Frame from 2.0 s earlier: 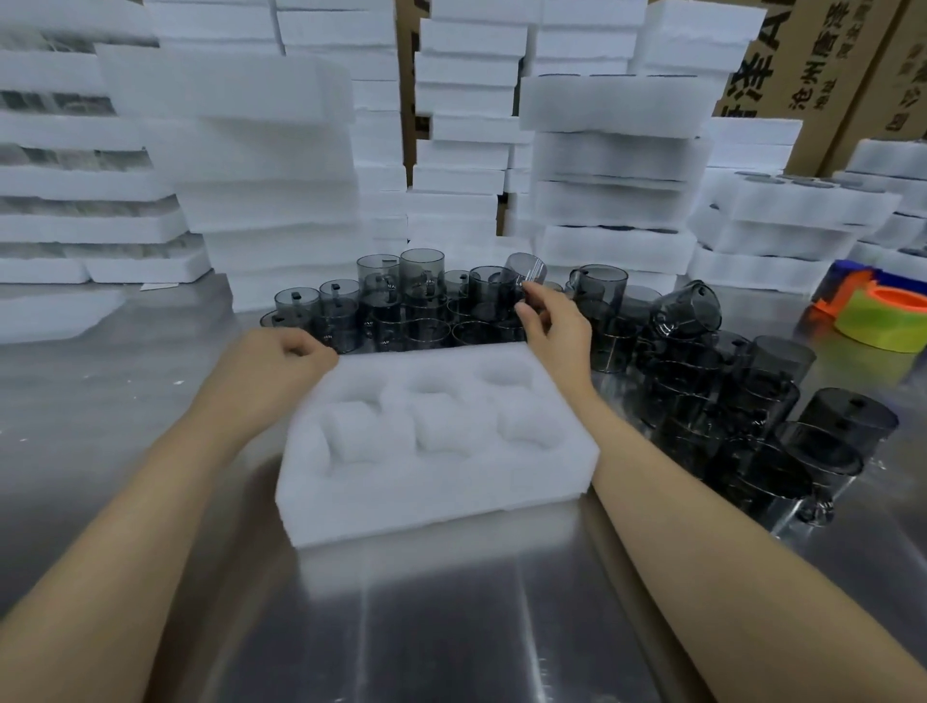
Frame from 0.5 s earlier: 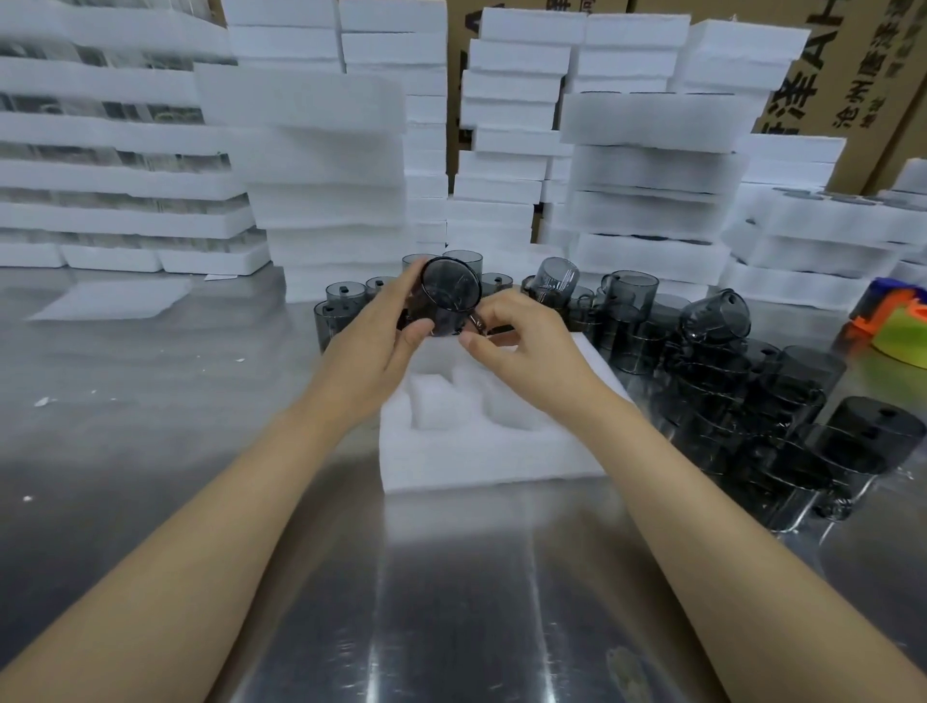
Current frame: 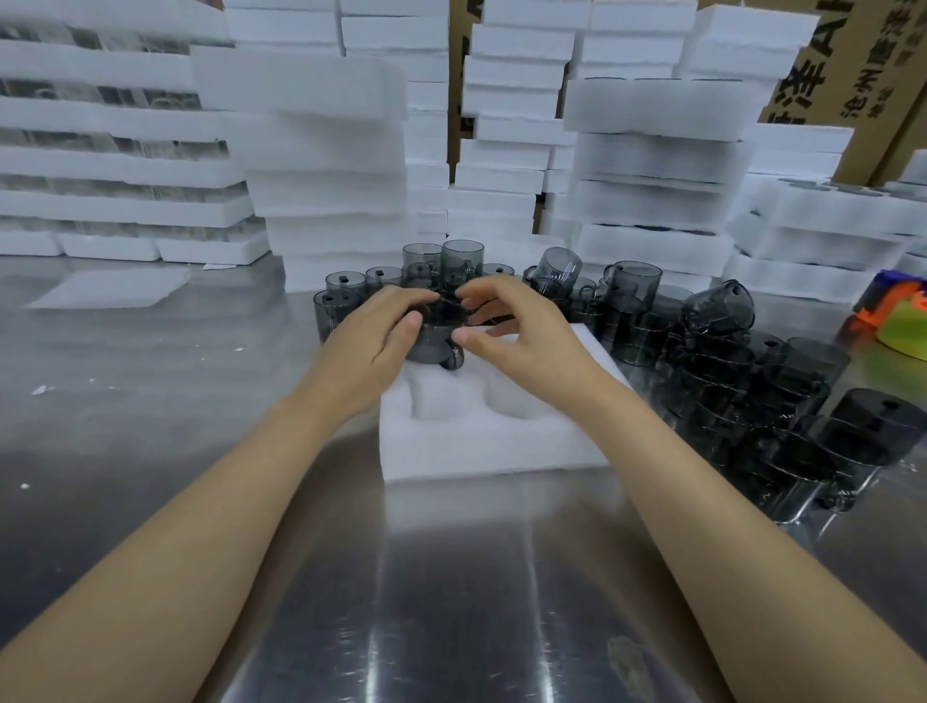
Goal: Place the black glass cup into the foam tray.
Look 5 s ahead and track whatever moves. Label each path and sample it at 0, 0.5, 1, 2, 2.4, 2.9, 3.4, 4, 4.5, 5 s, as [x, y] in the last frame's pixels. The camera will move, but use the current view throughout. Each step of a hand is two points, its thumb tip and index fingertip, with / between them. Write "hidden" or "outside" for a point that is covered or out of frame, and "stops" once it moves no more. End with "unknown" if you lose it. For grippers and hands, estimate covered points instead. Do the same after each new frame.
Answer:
black glass cup: [435, 332] [428, 339] [436, 350] stops
black glass cup: [633, 287] [633, 287] [633, 287] [581, 236] [479, 260] [496, 295] [476, 308] [498, 320] [504, 328] [506, 334]
left hand: [417, 309]/[436, 292] [424, 328]/[435, 314] [425, 349]/[429, 340] [452, 353]/[438, 340] [416, 352]/[426, 325] [422, 354]/[442, 334] stops
right hand: [458, 328]/[455, 301] [444, 350]/[437, 327] [479, 315]/[466, 305] [564, 277]/[570, 271] [509, 289]/[498, 291] [511, 320]/[505, 323] [479, 329]/[480, 292] [480, 322]/[493, 266] [484, 329]/[499, 271] [492, 311]/[500, 283]

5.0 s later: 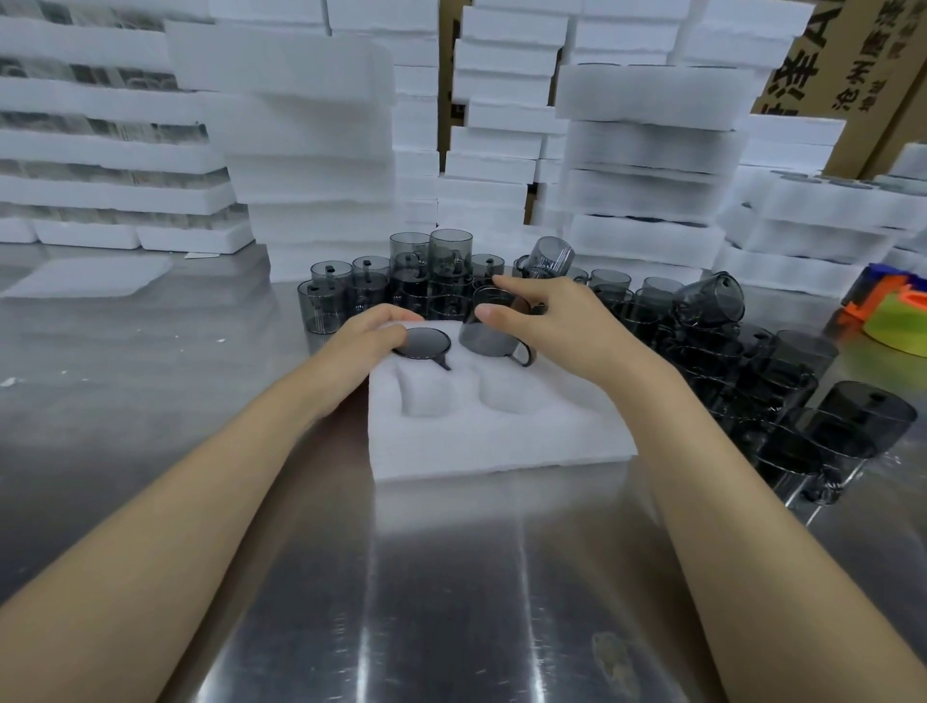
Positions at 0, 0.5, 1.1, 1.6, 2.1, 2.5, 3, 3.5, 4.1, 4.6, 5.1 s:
white six-slot foam tray: [492, 397] [489, 397] [489, 398] [489, 398] [489, 398] [475, 401] stops
black glass cup: [492, 325] [493, 328] [493, 331] [489, 341] stops
black glass cup: hidden hidden hidden hidden hidden [614, 317] [595, 286] [520, 261] [530, 254] [578, 246] [574, 265]
left hand: [409, 338]/[429, 325] [407, 337]/[428, 327] [401, 317]/[415, 326] [403, 323]/[414, 324] [407, 339]/[430, 304] [388, 340]/[418, 305] [385, 343]/[418, 315] stops
right hand: [479, 302]/[488, 273] [478, 307]/[488, 277] [471, 317]/[481, 287] [473, 341]/[480, 306] [561, 291]/[546, 307] [602, 332]/[612, 305] [580, 289]/[582, 299] [536, 289]/[532, 290] [510, 286]/[542, 276] [589, 238]/[577, 238] [611, 222]/[574, 249]

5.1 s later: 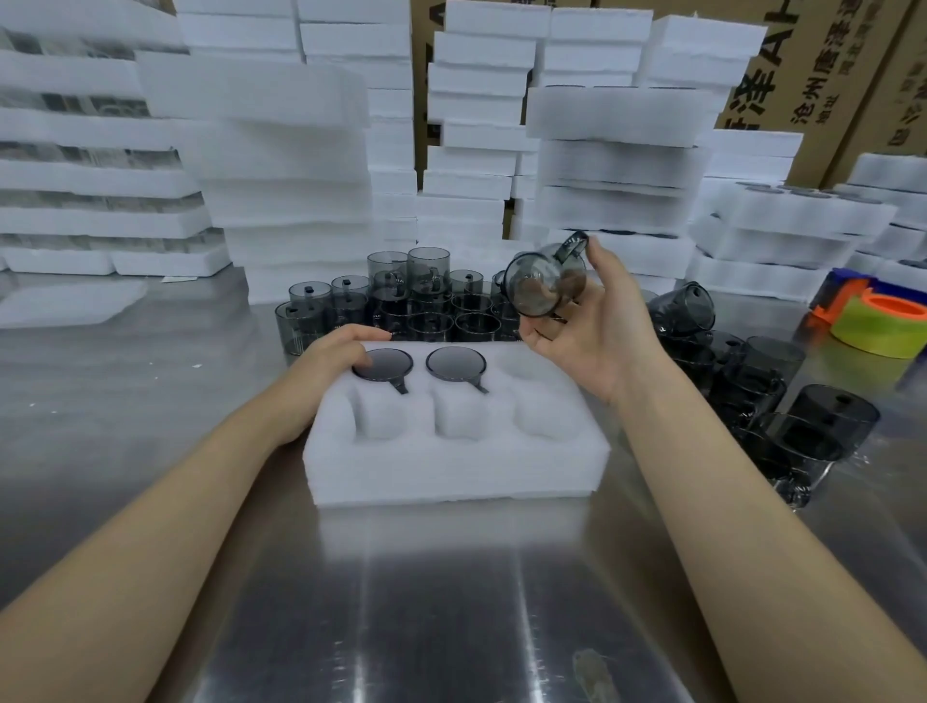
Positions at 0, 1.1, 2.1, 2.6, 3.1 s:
black glass cup: [546, 281] [524, 348] [523, 362] stops
black glass cup: [682, 310] [682, 310] [686, 309] [682, 307] [474, 283]
right hand: [580, 239]/[545, 266] [505, 331]/[487, 320] [615, 304]/[637, 293] [617, 303]/[628, 311] [476, 309]/[477, 277]

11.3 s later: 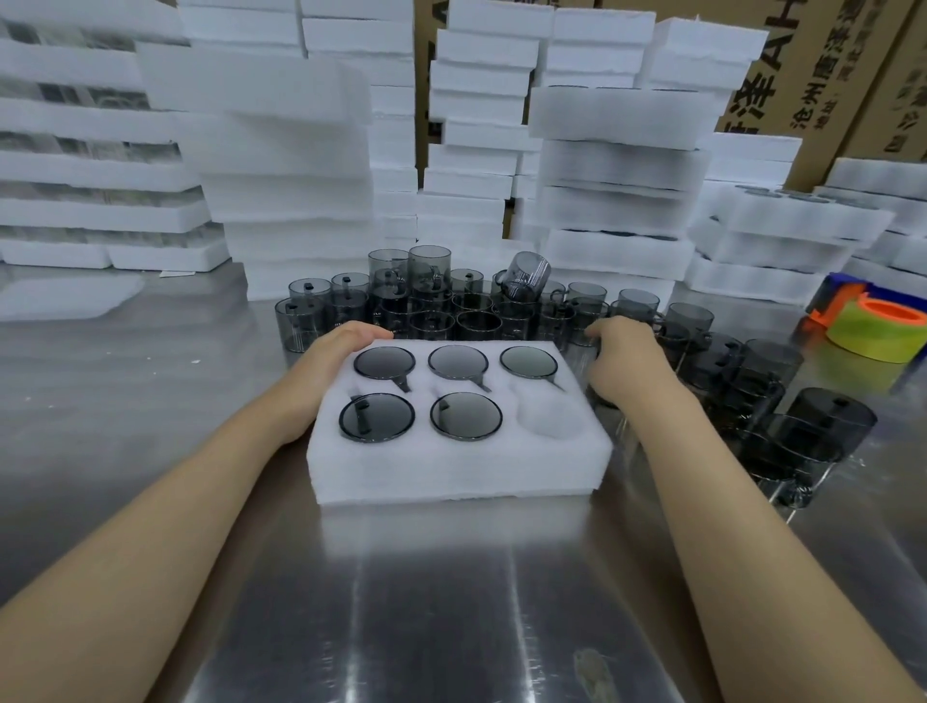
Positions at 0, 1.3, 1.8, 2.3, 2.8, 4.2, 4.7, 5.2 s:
black glass cup: [584, 352] [492, 274] [526, 333] [557, 397] [551, 402] [551, 415] stops
right hand: [614, 363]/[594, 343] [543, 306]/[531, 324] [524, 310]/[526, 285] [557, 395]/[517, 353] [555, 408]/[520, 367] [549, 443]/[543, 431] [530, 435]/[513, 407] [525, 237]/[512, 247]

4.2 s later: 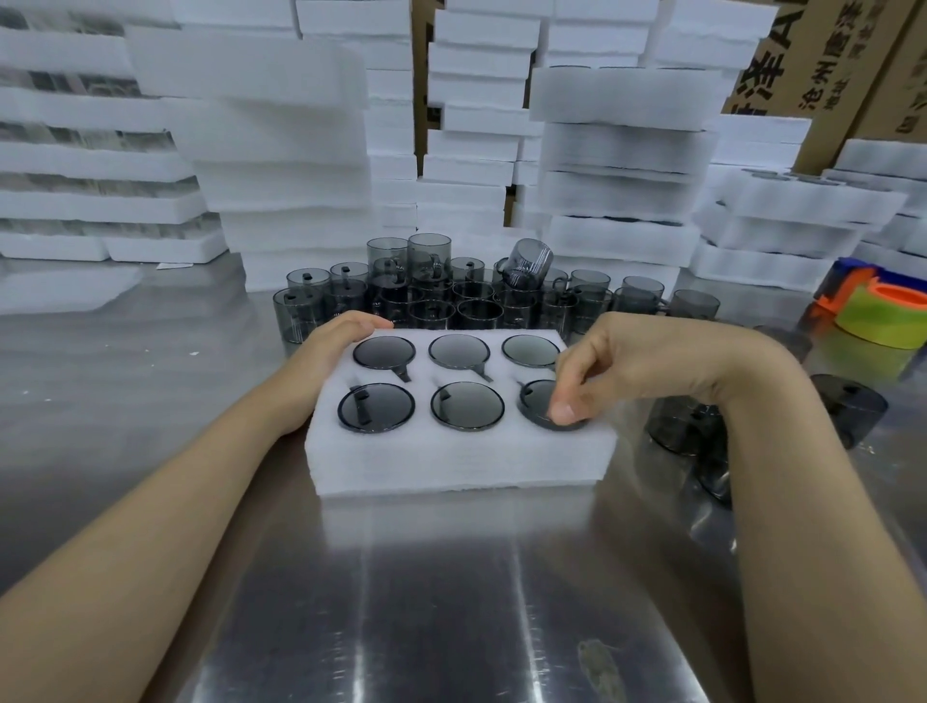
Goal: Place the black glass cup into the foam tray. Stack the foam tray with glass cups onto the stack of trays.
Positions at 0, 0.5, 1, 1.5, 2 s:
white six-slot foam tray: [461, 407] [463, 407] [466, 412] [480, 422] [479, 423]
right hand: [551, 432]/[545, 420] [532, 424]/[515, 396] [527, 223]/[513, 233] [487, 234]/[474, 240] [479, 223]/[459, 229]

